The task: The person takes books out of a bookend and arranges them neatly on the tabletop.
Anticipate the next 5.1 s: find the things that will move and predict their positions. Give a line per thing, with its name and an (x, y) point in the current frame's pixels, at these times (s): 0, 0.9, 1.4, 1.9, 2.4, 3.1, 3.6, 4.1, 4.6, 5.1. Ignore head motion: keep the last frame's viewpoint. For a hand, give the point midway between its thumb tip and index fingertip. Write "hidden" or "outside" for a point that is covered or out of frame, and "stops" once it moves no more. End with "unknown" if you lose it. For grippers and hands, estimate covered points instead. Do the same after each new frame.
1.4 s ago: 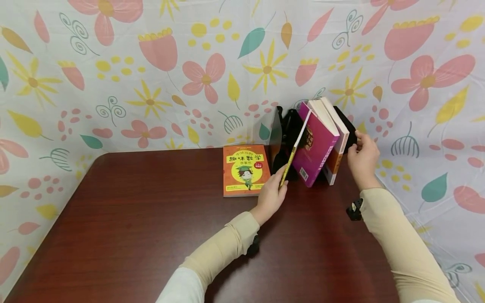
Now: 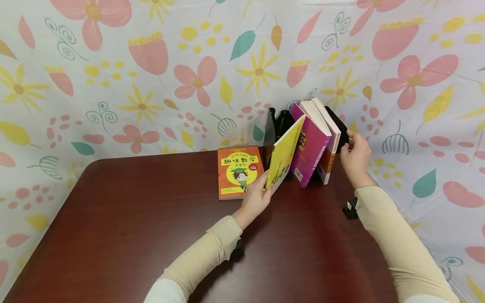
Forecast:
yellow book with giraffe cover: (285, 156) (285, 164) (280, 169) (278, 176) (276, 181) (260, 180) (247, 179) (235, 179) (228, 180) (221, 181)
left hand: (281, 177) (280, 183) (274, 188) (270, 198) (266, 200) (248, 199) (234, 192) (223, 189) (216, 188) (208, 187)
right hand: (356, 137) (356, 138) (340, 154) (312, 174) (298, 182) (289, 190) (277, 192) (266, 192) (260, 191) (252, 193)

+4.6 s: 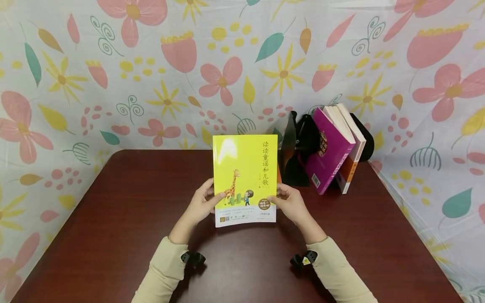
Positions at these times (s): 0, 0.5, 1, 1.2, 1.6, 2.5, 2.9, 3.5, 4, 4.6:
yellow book with giraffe cover: (245, 179) (238, 180) (228, 182) (224, 184) (218, 187) (207, 194) (207, 199) stops
left hand: (233, 186) (225, 185) (215, 185) (208, 188) (203, 192) (191, 198) (192, 201) (192, 202) (194, 206) (194, 217)
right hand: (276, 194) (267, 194) (257, 196) (252, 198) (247, 200) (234, 204) (233, 209) (234, 209) (229, 213) (229, 222)

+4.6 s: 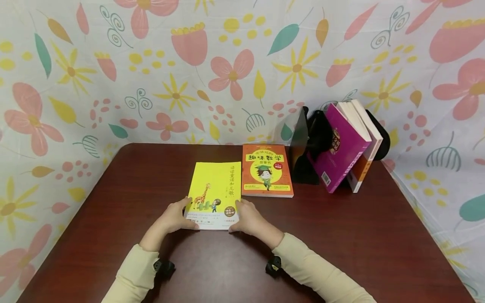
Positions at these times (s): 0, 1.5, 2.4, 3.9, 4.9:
yellow book with giraffe cover: (214, 194) (214, 194) (215, 183) hidden (217, 170)
left hand: (202, 213) (210, 221) (217, 214) unknown
right hand: (237, 219) (230, 224) (225, 218) unknown

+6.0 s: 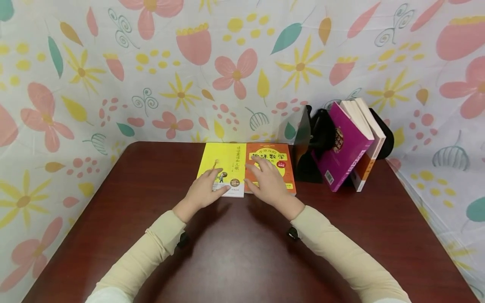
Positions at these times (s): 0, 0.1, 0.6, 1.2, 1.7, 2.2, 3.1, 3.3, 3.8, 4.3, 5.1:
left hand: (234, 178) (237, 177) (259, 177) (284, 186) (305, 182) (322, 179) (333, 173) (336, 171) (348, 166) (358, 163) (362, 157)
right hand: (254, 173) (257, 172) (277, 161) (314, 136) (346, 125) (370, 118) (413, 123) (412, 127) (411, 137) (406, 141) (400, 141)

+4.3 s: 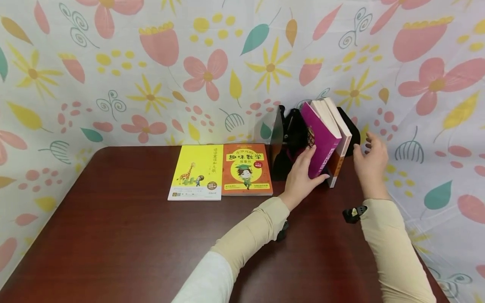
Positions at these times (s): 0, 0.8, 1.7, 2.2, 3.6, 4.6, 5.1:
thick purple book: (319, 144) (319, 140) (317, 140) (319, 139) (319, 148) (317, 158) (316, 165)
left hand: (329, 160) (332, 154) (329, 155) (328, 157) (326, 169) (321, 178) (318, 183)

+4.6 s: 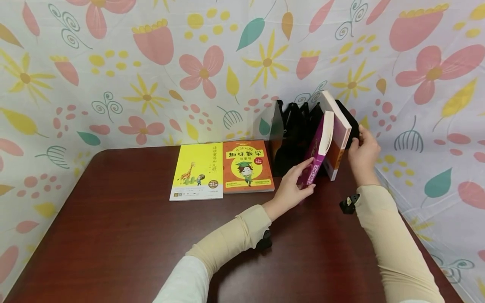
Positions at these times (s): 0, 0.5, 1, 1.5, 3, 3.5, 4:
thick purple book: (318, 152) (316, 159) (317, 164) (316, 166) (320, 176) (310, 173) (304, 172)
left hand: (322, 172) (319, 177) (314, 181) (309, 184) (303, 182) (296, 181) (290, 178)

